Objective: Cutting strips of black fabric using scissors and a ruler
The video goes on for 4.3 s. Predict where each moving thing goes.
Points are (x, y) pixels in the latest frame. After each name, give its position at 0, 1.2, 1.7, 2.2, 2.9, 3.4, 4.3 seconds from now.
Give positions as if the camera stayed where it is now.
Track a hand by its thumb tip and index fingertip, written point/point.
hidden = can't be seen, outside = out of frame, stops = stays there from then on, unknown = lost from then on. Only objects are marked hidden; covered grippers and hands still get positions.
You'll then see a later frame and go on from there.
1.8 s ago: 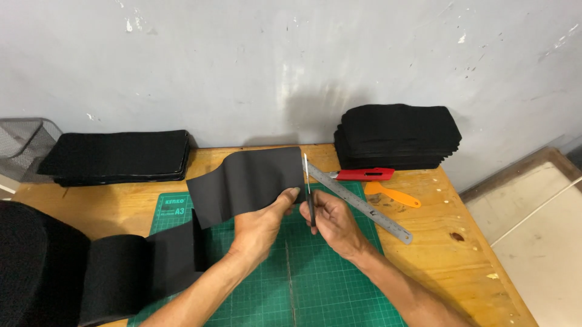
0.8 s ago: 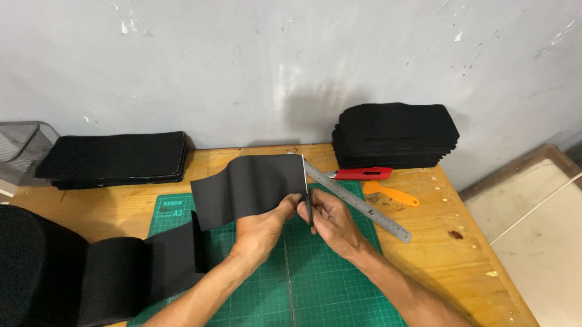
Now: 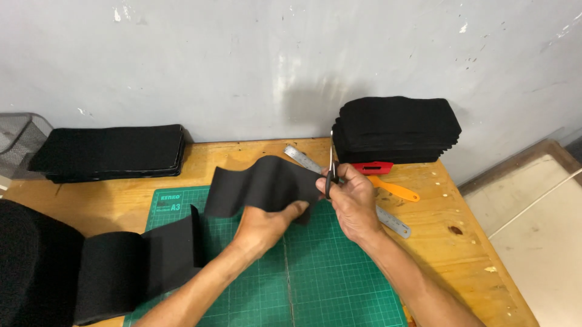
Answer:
black fabric strip: (264, 184) (237, 150) (258, 168) (245, 191) (247, 217) (250, 225) (244, 231)
black-handled scissors: (332, 163) (313, 176) (325, 166) (304, 188) (299, 196) (295, 202) (302, 189)
left hand: (313, 203)/(289, 180) (256, 152)/(247, 150) (248, 149)/(233, 145) (314, 221)/(318, 179) (260, 165)/(264, 177) (267, 169)/(271, 183) (279, 192)/(271, 179)
right hand: (316, 181)/(326, 176) (303, 191)/(304, 201) (313, 185)/(325, 175) (304, 210)/(312, 193) (297, 214)/(298, 212) (291, 217)/(296, 222) (291, 209)/(301, 215)

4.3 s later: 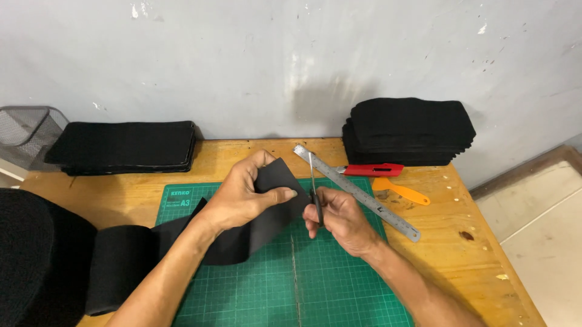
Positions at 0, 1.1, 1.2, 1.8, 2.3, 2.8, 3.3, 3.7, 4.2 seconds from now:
black fabric strip: (255, 229) (240, 225) (240, 226) (241, 229) (238, 221) (237, 223) (243, 237) (246, 244) (277, 256)
black-handled scissors: (314, 189) (300, 202) (300, 202) (300, 203) (307, 198) (304, 200) (300, 202) (310, 184) (299, 195)
left hand: (291, 191)/(283, 178) (275, 183)/(267, 167) (278, 183)/(268, 168) (279, 190)/(273, 174) (271, 175)/(262, 162) (271, 177)/(262, 165) (287, 194)/(279, 182) (293, 210)/(286, 193) (297, 191)/(290, 181)
right hand: (303, 208)/(312, 215) (298, 223)/(311, 228) (297, 222)/(310, 228) (297, 223)/(307, 227) (306, 214)/(314, 223) (299, 219)/(312, 227) (295, 221)/(307, 227) (307, 204)/(317, 210) (299, 215)/(318, 197)

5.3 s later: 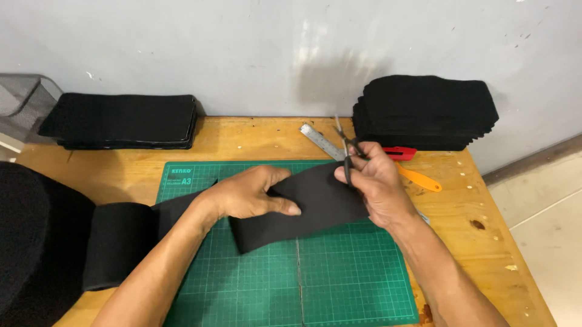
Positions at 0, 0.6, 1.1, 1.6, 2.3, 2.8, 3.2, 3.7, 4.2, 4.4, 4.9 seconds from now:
black fabric strip: (305, 200) (264, 148) (286, 158) (303, 174) (295, 219) (299, 228) (273, 206) (271, 212) (278, 214) stops
black-handled scissors: (346, 145) (418, 123) (378, 133) (333, 151) (329, 159) (334, 159) (327, 164) (317, 183) stops
left hand: (296, 210)/(293, 198) (268, 129)/(261, 134) (286, 145)/(285, 148) (299, 157)/(302, 149) (316, 183)/(312, 173) (332, 179)/(326, 179) (295, 144)/(288, 153) (297, 145)/(277, 143) (297, 145)/(285, 150) (298, 144)/(286, 150) (295, 148)/(283, 147)
right hand: (337, 170)/(351, 150) (399, 134)/(397, 129) (364, 143)/(360, 141) (325, 173)/(343, 154) (317, 183)/(335, 165) (325, 180)/(343, 167) (312, 185)/(319, 179) (308, 199)/(314, 209) stops

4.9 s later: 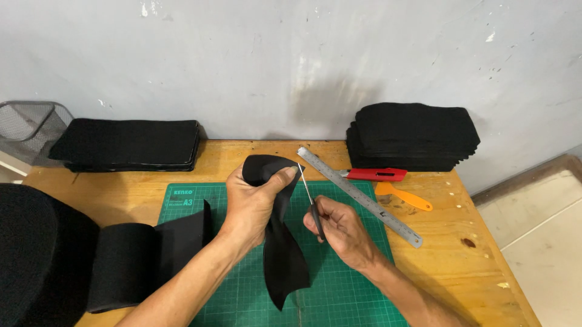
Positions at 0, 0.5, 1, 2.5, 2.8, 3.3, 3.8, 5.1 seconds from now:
black fabric strip: (278, 233) (299, 245) (305, 249) (305, 250) (302, 250) (299, 251) (293, 250) (276, 246)
black-handled scissors: (312, 203) (315, 209) stops
left hand: (294, 170)/(283, 169) (305, 179)/(298, 183) (309, 185)/(304, 187) (313, 187)/(300, 188) (314, 187)/(301, 187) (316, 189)/(301, 190) (315, 189)/(299, 188) (308, 184)/(296, 182)
right hand: (306, 217)/(312, 230) (305, 219)/(314, 234) (305, 223)/(303, 226) (310, 225)/(295, 207) (311, 227)/(296, 200) (312, 229)/(297, 208) (312, 230)/(298, 208) (314, 229)/(317, 241)

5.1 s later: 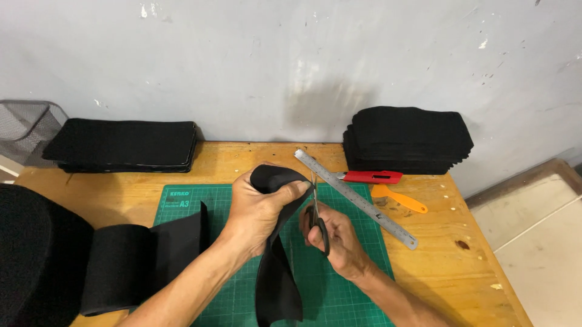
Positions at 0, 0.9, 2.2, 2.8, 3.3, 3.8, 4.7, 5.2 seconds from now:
black fabric strip: (274, 247) (272, 247) (253, 244) (249, 245) stops
left hand: (306, 185)/(294, 183) (303, 183)/(292, 180) (298, 185)/(290, 179) (297, 188)/(290, 184) (294, 188)/(284, 183) (296, 189)/(289, 175) (294, 190)/(286, 176) (298, 193)/(292, 178)
right hand: (312, 230)/(314, 242) (306, 230)/(314, 241) (304, 230)/(315, 242) (305, 229)/(314, 242) (303, 231)/(311, 241) (299, 234)/(311, 248) stops

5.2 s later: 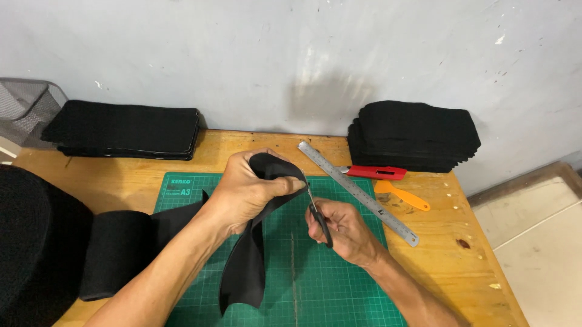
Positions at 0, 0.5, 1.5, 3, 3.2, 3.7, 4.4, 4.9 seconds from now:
black fabric strip: (250, 234) (248, 232) (300, 233) (257, 229) (256, 228) (292, 244) (250, 237) (277, 227)
black-handled scissors: (313, 205) (314, 203) (354, 172) (317, 201) (315, 199) (350, 172) (368, 162) (360, 168)
left hand: (305, 186)/(299, 171) (301, 183)/(295, 168) (316, 170)/(311, 175) (303, 177)/(295, 165) (301, 175)/(293, 163) (323, 188)/(317, 183) (276, 166)/(271, 185) (298, 162)/(294, 168)
right hand: (303, 227)/(311, 237) (300, 221)/(315, 236) (346, 182)/(336, 192) (303, 220)/(317, 227) (302, 215)/(318, 227) (329, 188)/(341, 187) (348, 174)/(350, 175) (341, 181)/(342, 181)

